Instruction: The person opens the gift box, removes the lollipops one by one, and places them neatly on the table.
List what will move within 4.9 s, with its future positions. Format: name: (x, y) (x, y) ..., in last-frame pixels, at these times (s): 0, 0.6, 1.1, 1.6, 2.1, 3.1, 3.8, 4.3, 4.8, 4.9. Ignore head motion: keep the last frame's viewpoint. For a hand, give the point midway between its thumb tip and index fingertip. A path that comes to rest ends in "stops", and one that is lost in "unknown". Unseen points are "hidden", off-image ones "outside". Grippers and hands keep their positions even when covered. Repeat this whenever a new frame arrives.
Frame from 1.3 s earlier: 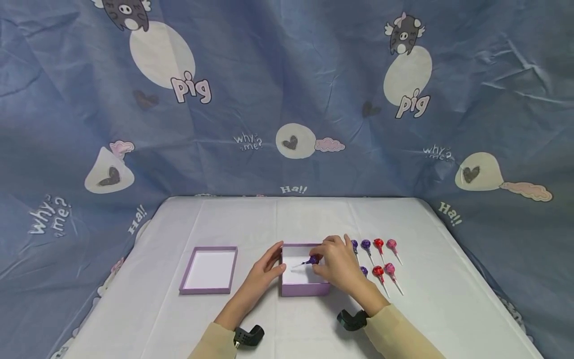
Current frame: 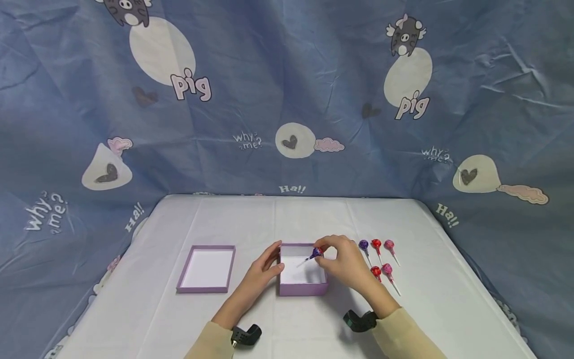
purple lollipop: (314, 254) (322, 252) (332, 251) (342, 250) (351, 253) (371, 254) (391, 250) (402, 257) (404, 264) (404, 265)
right hand: (310, 253) (317, 250) (327, 248) (336, 246) (344, 248) (364, 251) (383, 247) (394, 251) (394, 259) (394, 260)

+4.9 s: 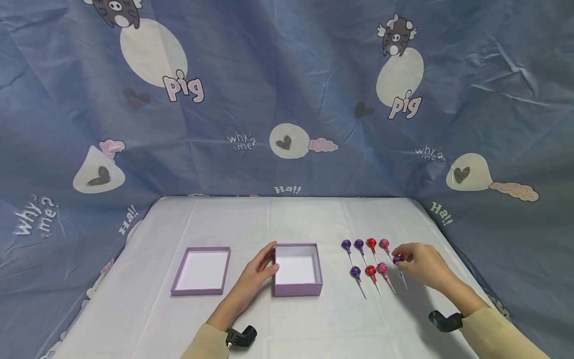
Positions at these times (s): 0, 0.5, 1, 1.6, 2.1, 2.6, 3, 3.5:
right hand: (388, 259) (388, 266) (384, 267) (384, 266) (391, 258) (387, 251) (373, 249) (344, 259)

